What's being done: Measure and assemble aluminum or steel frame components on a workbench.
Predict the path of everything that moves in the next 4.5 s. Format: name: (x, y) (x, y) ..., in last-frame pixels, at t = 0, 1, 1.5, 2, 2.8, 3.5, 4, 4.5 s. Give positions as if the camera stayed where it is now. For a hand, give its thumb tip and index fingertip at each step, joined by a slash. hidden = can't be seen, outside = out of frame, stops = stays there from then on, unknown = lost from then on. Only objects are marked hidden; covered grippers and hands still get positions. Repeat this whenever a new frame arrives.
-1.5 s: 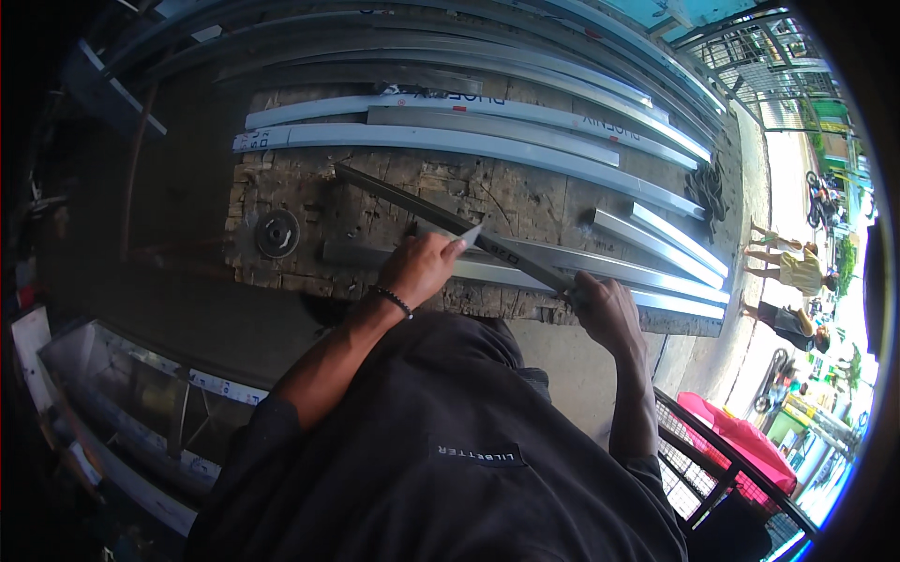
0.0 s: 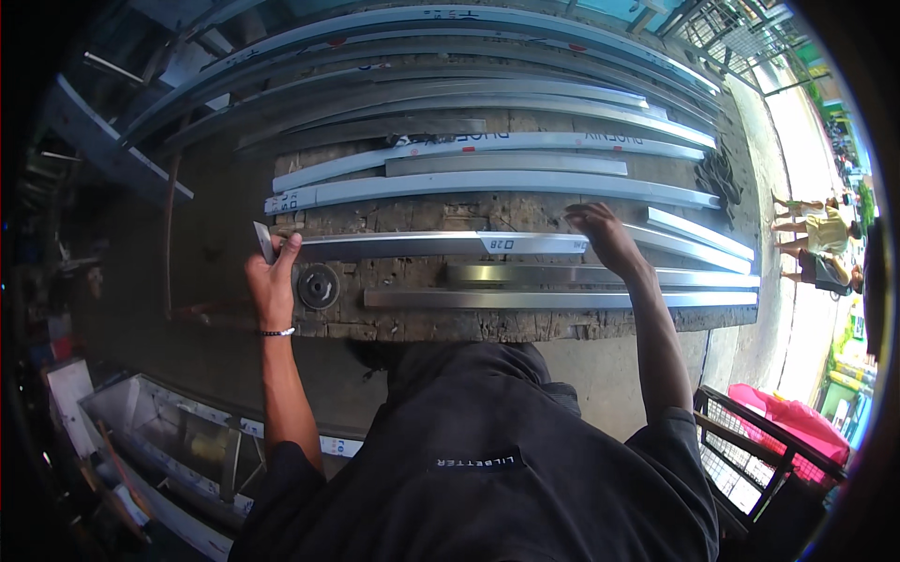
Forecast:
short square metal tube: (439, 244) (427, 250) (467, 242) (491, 245) (498, 237) (424, 248) (415, 247) (644, 198)
flat pointed metal strip: (266, 246) (263, 274) (234, 251) (207, 258) (240, 222) (253, 284) (223, 292) (471, 197)
protective plastic film strip: (513, 244) (498, 240) (522, 241) (503, 243) (585, 248) (685, 284) (660, 283) (630, 344)
left hand: (295, 232)/(284, 261) (295, 254)/(281, 277) (264, 234)/(253, 267) (245, 237)/(236, 275) (284, 208)/(272, 224) (262, 245)/(261, 260) (217, 260)/(219, 255) (486, 164)/(479, 161)
right hand: (575, 224)/(571, 218) (499, 240)/(500, 230) (589, 263)/(595, 252) (494, 246)/(504, 236) (609, 258)/(614, 246) (711, 285)/(713, 283) (671, 276)/(666, 266) (648, 352)/(638, 350)

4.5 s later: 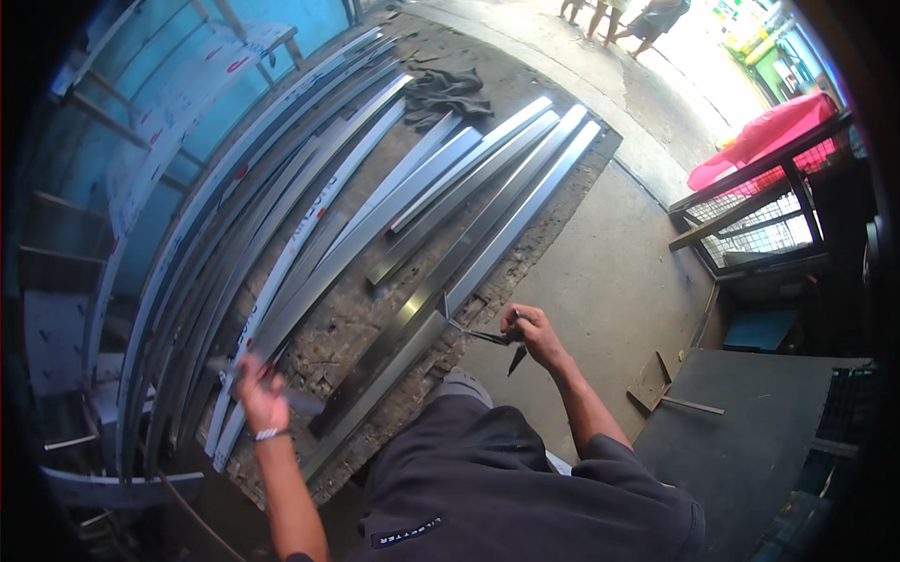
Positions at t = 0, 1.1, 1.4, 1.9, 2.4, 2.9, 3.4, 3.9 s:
short square metal tube: (354, 236) (460, 162) (464, 159) (466, 153) (469, 158) (462, 163) stops
flat pointed metal strip: (264, 384) (379, 261) (377, 244) (381, 244) (379, 248) (370, 220) (381, 238) (368, 447)
protective plastic film strip: (489, 336) (516, 333) (522, 334) (529, 340) (532, 332) (532, 330) (507, 335) (356, 432)
left hand: (246, 360)/(248, 355) (385, 222)/(380, 234) (374, 207)/(370, 216) (378, 208)/(374, 220) (388, 213)/(384, 226) (383, 226)/(377, 236) (400, 242)/(401, 246) (371, 449)/(371, 446)
right hand: (514, 323)/(505, 329) (543, 318)/(536, 321) (543, 322)/(536, 324) (552, 331)/(545, 334) (560, 326)/(554, 327) (556, 323)/(550, 323) (530, 326)/(519, 325) (362, 436)/(351, 435)

